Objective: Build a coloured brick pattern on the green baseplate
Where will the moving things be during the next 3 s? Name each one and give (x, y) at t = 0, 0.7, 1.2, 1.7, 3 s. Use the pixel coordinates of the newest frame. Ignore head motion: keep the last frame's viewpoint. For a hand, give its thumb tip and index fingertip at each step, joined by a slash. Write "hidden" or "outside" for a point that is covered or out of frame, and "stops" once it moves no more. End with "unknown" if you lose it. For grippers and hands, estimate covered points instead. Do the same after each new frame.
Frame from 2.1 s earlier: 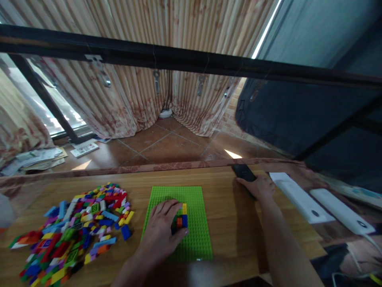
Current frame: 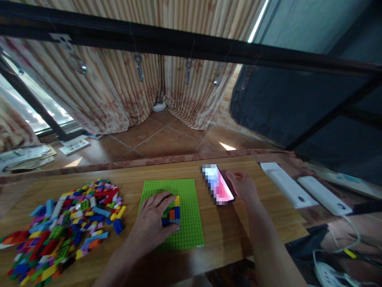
black smartphone: (217, 184) (215, 183) (230, 176) (241, 179) (241, 182)
left hand: (172, 224)/(176, 199) (167, 213)/(167, 192) (168, 214)/(168, 192) (170, 216)/(169, 193) (155, 204)/(166, 200)
right hand: (227, 172)/(234, 175) (212, 198)/(224, 175) (228, 187)/(246, 172) (221, 179)/(233, 164) (155, 190)/(145, 188)

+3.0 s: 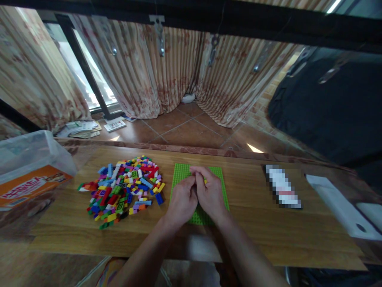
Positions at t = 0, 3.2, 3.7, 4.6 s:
small yellow brick: hidden (171, 176) (206, 180) (202, 188)
left hand: (194, 186)/(204, 186) (173, 194)/(182, 202) (174, 185)/(184, 187) (195, 192)/(201, 192)
right hand: (197, 173)/(188, 170) (170, 181)/(169, 179) (207, 182)/(206, 178) (207, 190)/(203, 189)

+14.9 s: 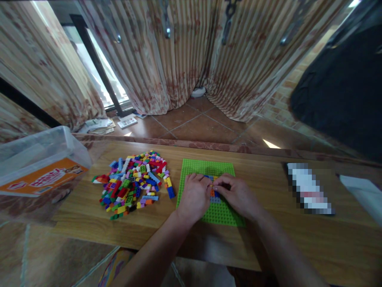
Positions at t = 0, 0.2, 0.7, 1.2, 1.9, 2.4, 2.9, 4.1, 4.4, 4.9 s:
small yellow brick: (213, 187) (213, 187) (212, 187) (213, 186) (212, 188) (219, 182) (218, 178) (242, 171) (244, 171) (239, 171)
left hand: (210, 186)/(212, 191) (210, 186)/(212, 190) (209, 186)/(211, 191) (209, 185)/(212, 189) (204, 189)/(211, 189) (207, 183)/(210, 182) (210, 183)/(209, 183) (220, 201)/(216, 185) (217, 196)/(215, 185) (218, 197)/(217, 187)
right hand: (214, 186)/(213, 190) (214, 186)/(213, 189) (215, 186)/(213, 190) (215, 185)/(213, 190) (216, 186)/(214, 191) (222, 182)/(220, 185) (221, 179)/(219, 183) (246, 172)/(242, 174) (250, 171)/(245, 174) (244, 172)/(240, 176)

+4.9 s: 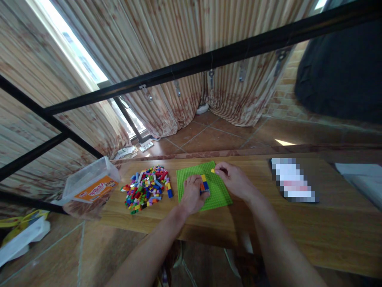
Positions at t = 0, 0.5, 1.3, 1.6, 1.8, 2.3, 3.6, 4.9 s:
small yellow brick: (213, 171) (209, 180) (207, 182) (206, 183) (206, 183) (207, 179) stops
left hand: (207, 195)/(205, 186) (207, 197)/(200, 177) (208, 195)/(203, 176) (208, 195)/(203, 177) (208, 195)/(202, 177) (207, 195)/(205, 184) (207, 195)/(206, 186) (207, 194)/(205, 181)
right hand: (216, 171)/(215, 174) (211, 179)/(211, 183) (207, 181)/(206, 186) (208, 182)/(206, 186) (208, 182)/(207, 184) (209, 180)/(209, 181) (209, 181)/(208, 180) (206, 177)/(207, 178)

